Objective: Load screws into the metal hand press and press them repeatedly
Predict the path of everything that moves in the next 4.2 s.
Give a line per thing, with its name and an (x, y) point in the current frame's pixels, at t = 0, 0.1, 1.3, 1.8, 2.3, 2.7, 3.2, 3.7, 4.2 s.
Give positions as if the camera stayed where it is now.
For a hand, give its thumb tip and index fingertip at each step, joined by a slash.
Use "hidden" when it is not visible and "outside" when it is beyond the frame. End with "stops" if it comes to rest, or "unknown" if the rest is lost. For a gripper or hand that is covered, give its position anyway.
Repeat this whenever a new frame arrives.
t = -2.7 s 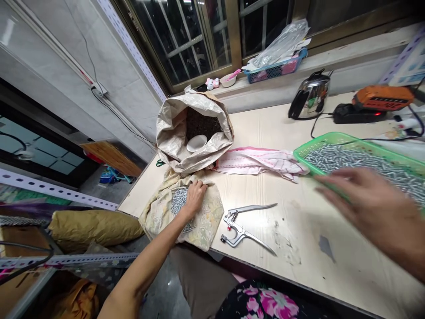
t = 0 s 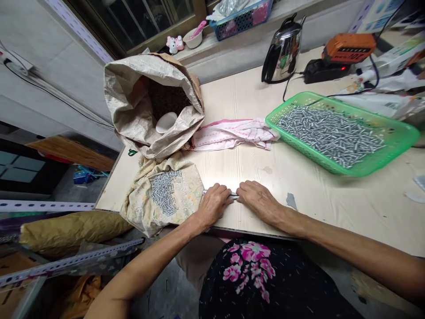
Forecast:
metal hand press pliers: (232, 195) (231, 195) (220, 201) (218, 202) (218, 202) (216, 205) (221, 202) stops
small silver screw: hidden hidden hidden hidden (181, 175) (188, 192) (209, 212) (209, 212) (210, 216)
left hand: (233, 200)/(232, 197) (233, 200)/(232, 190) (222, 205)/(225, 200) (179, 175)/(180, 175) (182, 177)/(184, 178) (191, 195)/(191, 191) (211, 211)/(208, 214) (213, 213)/(208, 217) (212, 216)/(208, 220)
right hand: (239, 196)/(241, 198) (238, 196)/(237, 188) (208, 175)/(207, 177) (247, 183)/(243, 178) (218, 196)/(216, 194) (205, 192)/(206, 188) (242, 207)/(241, 214) (241, 207)/(241, 212) (240, 214)/(231, 181)

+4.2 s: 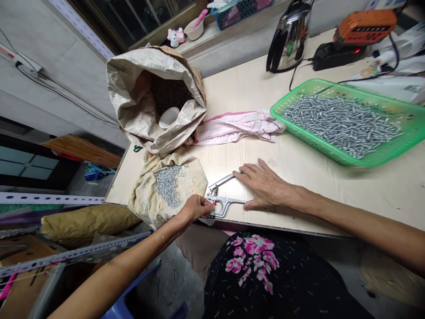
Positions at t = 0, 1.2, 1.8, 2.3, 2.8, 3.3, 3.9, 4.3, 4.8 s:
metal hand press pliers: (224, 197) (237, 191) (220, 198) (220, 201) (217, 198) (220, 199) (222, 194) (223, 195) (224, 198)
left hand: (216, 208)/(212, 212) (241, 195)/(239, 187) (256, 224)/(254, 207) (255, 231)/(252, 217) (184, 168)/(185, 171) (183, 165)/(187, 168) (212, 202)/(211, 204) (216, 204)/(213, 209) (216, 206)/(212, 212)
right hand: (243, 207)/(234, 175) (242, 192)/(244, 190) (233, 176)/(233, 174) (198, 197)/(199, 198) (270, 154)/(268, 146) (230, 202)/(232, 205) (239, 199)/(236, 206) (239, 200)/(237, 205) (240, 204)/(233, 178)

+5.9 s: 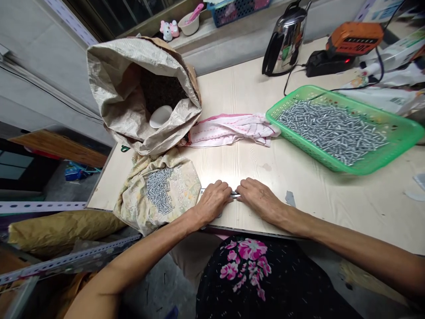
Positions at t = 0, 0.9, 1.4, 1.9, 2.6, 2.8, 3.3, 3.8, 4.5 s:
metal hand press pliers: (232, 195) (211, 205) (208, 200) (215, 204) (215, 204) (215, 204) (215, 204) (217, 201) (217, 201)
small silver screw: hidden hidden hidden hidden (181, 178) (177, 183) (162, 191) (200, 210) (205, 213)
left hand: (232, 199)/(228, 198) (248, 229)/(245, 209) (235, 220)/(235, 205) (178, 168)/(179, 169) (181, 178)/(183, 179) (181, 184)/(182, 185) (165, 190)/(164, 189) (204, 210)/(201, 211) (210, 215)/(204, 218)
right hand: (238, 195)/(241, 198) (214, 198)/(214, 197) (194, 191)/(192, 191) unknown

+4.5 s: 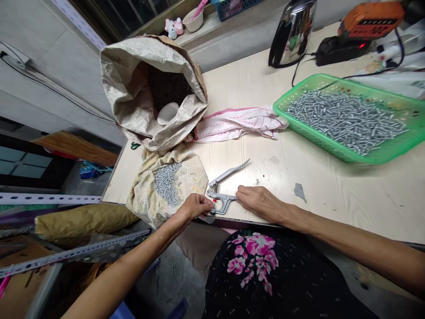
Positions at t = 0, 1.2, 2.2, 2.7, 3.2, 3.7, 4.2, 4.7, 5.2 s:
metal hand press pliers: (224, 194) (234, 193) (237, 187) (224, 194) stops
small silver screw: hidden hidden hidden hidden hidden hidden (198, 179) (211, 203) (214, 205)
left hand: (218, 206)/(212, 210) (234, 202)/(233, 187) (244, 200)/(245, 187) (262, 220)/(261, 206) (264, 225)/(255, 213) (189, 177)/(192, 173) (197, 182)/(196, 181) (213, 202)/(210, 206) (218, 206)/(213, 209)
right hand: (239, 198)/(242, 203) (243, 199)/(240, 184) (248, 198)/(243, 178) (244, 168)/(245, 168) (206, 203)/(207, 207) (326, 76)/(333, 59) (243, 207)/(245, 205) (244, 199)/(244, 207) (242, 199)/(243, 205)

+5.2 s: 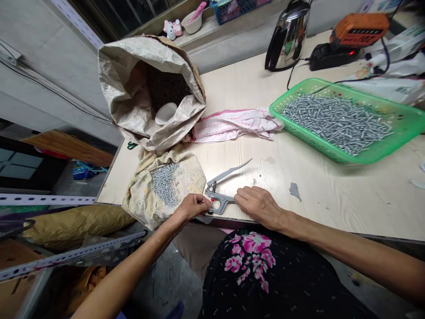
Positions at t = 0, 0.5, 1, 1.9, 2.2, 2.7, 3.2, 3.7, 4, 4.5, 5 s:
metal hand press pliers: (223, 194) (223, 196) (223, 196) (240, 191) (240, 192) (236, 190) (223, 191) (222, 190) stops
small silver screw: (212, 205) (212, 206) (212, 206) hidden hidden hidden hidden hidden hidden (313, 89) hidden
left hand: (216, 206)/(210, 209) (217, 210)/(210, 210) (214, 205)/(208, 211) (243, 197)/(237, 191) (243, 196)/(236, 196) (240, 199)/(239, 185) (241, 226)/(231, 204) (237, 230)/(232, 209) (234, 229)/(232, 213) (245, 229)/(238, 206) (258, 225)/(250, 201)
right hand: (239, 198)/(240, 204) (241, 209)/(234, 175) (242, 201)/(233, 181) (248, 194)/(249, 192) (247, 192)/(249, 197) (247, 200)/(247, 184) (247, 169)/(249, 170) (211, 200)/(211, 199) (206, 200)/(207, 198) (316, 89)/(320, 85) (238, 172)/(239, 176)

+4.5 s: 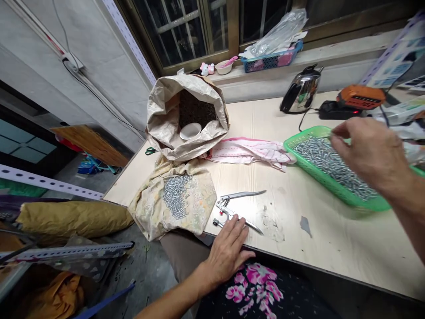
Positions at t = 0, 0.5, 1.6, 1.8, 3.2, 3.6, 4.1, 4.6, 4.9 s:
small silver screw: hidden hidden (211, 203) (218, 214) (221, 216) (221, 218) (221, 219) (220, 220) hidden
left hand: (254, 256)/(250, 229) (269, 254)/(261, 227) (209, 201)/(209, 203) (218, 213)/(216, 216) (221, 216)/(216, 221) (224, 219)/(219, 223) (224, 219)/(219, 222) (223, 218)/(219, 222) (225, 215)/(223, 213)
right hand: (332, 137)/(335, 134) (251, 195)/(251, 199) (248, 219)/(248, 224) (253, 219)/(252, 227) (254, 218)/(252, 225) (250, 222)/(251, 221) (251, 224)/(249, 193) (252, 222)/(250, 199) (253, 220)/(249, 203)

